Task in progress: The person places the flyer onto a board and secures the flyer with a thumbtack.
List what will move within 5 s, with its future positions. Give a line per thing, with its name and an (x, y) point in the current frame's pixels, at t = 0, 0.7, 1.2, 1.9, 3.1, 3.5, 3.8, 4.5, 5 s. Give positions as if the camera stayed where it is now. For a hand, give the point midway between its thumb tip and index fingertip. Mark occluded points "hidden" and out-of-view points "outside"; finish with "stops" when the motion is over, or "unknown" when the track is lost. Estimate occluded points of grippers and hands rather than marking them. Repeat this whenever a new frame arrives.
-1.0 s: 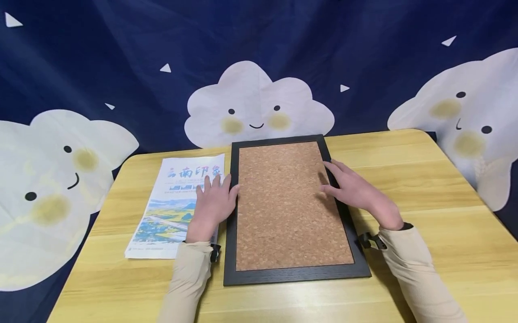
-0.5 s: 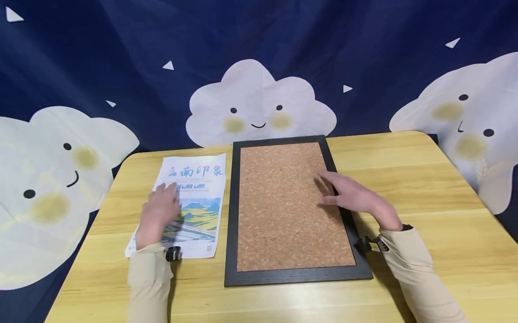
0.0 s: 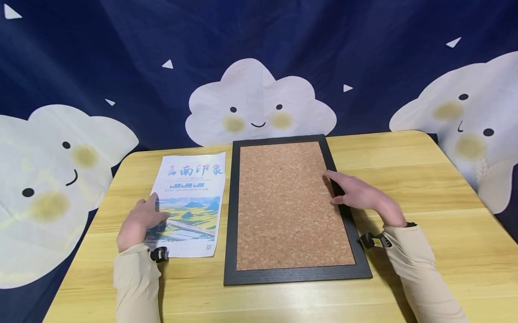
illustrated landscape flyer: (180, 202) (180, 202) (183, 200) (184, 195) (200, 169) (245, 171) (278, 176) (290, 204) (288, 206)

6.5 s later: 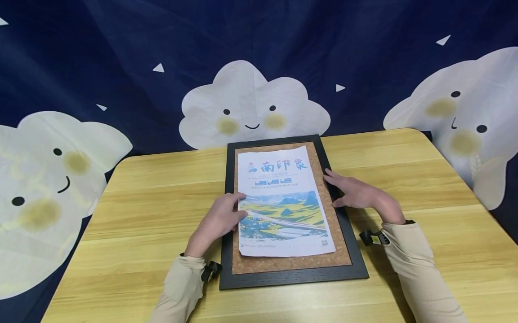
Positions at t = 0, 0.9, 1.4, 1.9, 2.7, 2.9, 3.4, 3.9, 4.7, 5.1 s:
small thumbtack: hidden hidden (359, 191) (354, 188) (326, 159) (314, 150) (290, 155) (285, 156) stops
right hand: (326, 190) (350, 177) (361, 193) (356, 190) (328, 159) (315, 153) (291, 150) (285, 153) stops

